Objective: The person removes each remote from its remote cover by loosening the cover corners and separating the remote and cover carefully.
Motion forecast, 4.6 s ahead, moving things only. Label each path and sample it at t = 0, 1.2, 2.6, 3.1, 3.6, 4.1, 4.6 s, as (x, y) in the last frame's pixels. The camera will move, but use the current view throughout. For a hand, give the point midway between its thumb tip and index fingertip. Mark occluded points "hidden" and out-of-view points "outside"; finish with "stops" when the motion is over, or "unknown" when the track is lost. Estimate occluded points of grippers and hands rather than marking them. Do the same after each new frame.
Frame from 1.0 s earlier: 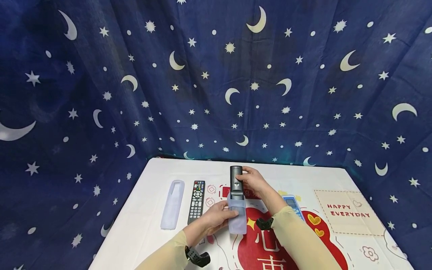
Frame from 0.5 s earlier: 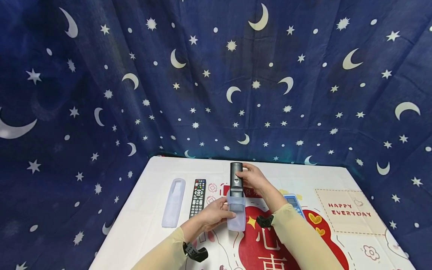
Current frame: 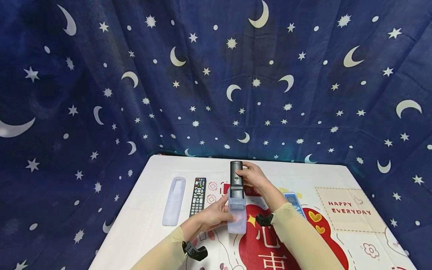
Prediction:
black remote control: (236, 182) (237, 182) (238, 182) (237, 182) (241, 178) (252, 166) (251, 174)
long translucent remote cover: (237, 214) (236, 218) (236, 224) (232, 223) (231, 221) (230, 219) (221, 211)
left hand: (237, 207) (238, 208) (239, 211) (235, 207) (233, 211) (229, 210) (220, 202)
right hand: (239, 167) (239, 167) (241, 167) (242, 169) (250, 162) (260, 159) (255, 167)

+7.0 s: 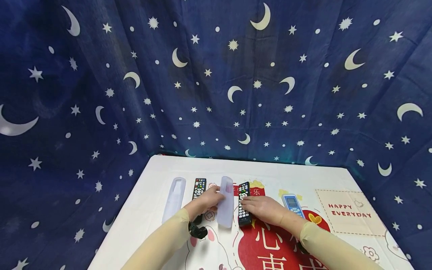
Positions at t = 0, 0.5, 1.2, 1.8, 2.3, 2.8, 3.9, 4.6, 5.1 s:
small white remote with blue face: (293, 205) (293, 205) (293, 205) (293, 205) (293, 205) (304, 215) (293, 207) (290, 197) (290, 204)
short translucent remote cover: (293, 205) (293, 205) (293, 205) (293, 205) (293, 205) (305, 215) (293, 207) (290, 197) (291, 204)
left hand: (226, 195) (225, 199) (222, 199) (237, 207) (282, 224) (299, 222) (283, 199) (282, 197) (280, 200)
right hand: (247, 211) (249, 214) (252, 215) (270, 197) (301, 198) (303, 209) (292, 202) (290, 197) (289, 201)

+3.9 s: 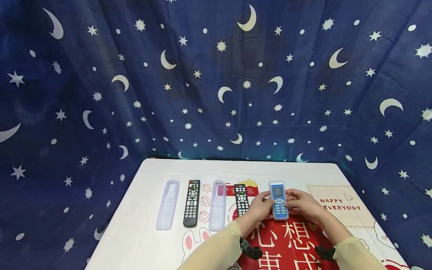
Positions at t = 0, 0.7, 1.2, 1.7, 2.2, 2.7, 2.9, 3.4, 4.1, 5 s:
small white remote with blue face: (279, 200) (277, 192) (277, 198) (282, 207) (278, 209) (275, 205) stops
short translucent remote cover: (279, 200) (276, 192) (277, 198) (281, 206) (278, 209) (275, 205) (275, 204) (274, 203) (274, 205) (275, 207)
left hand: (275, 197) (274, 194) (273, 198) (276, 204) (273, 206) (276, 203) (276, 200) stops

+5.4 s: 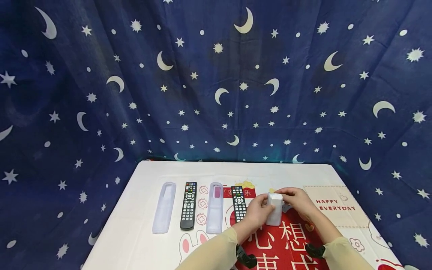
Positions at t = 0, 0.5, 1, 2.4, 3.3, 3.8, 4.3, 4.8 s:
left hand: (277, 202) (273, 196) (270, 202) (275, 202) (272, 209) (264, 203) (267, 204) (265, 212)
right hand: (280, 195) (279, 198) (281, 200) (276, 195) (272, 194) (274, 195) stops

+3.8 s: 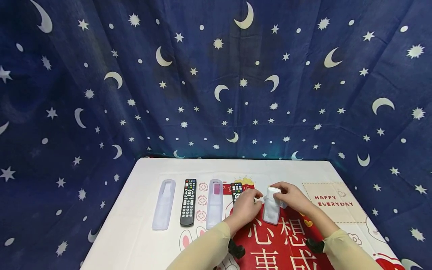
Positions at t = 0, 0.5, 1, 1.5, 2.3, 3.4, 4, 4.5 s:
left hand: (264, 200) (266, 201) (264, 208) (269, 203) (278, 203) (270, 203) (264, 205) (263, 206)

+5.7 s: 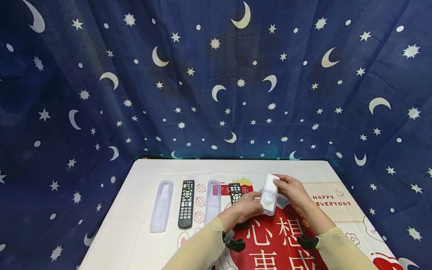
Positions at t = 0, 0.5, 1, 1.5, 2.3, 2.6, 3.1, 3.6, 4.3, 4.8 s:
short translucent remote cover: (269, 202) (268, 204) (268, 206) (267, 208) (267, 209) (268, 210) (269, 211) stops

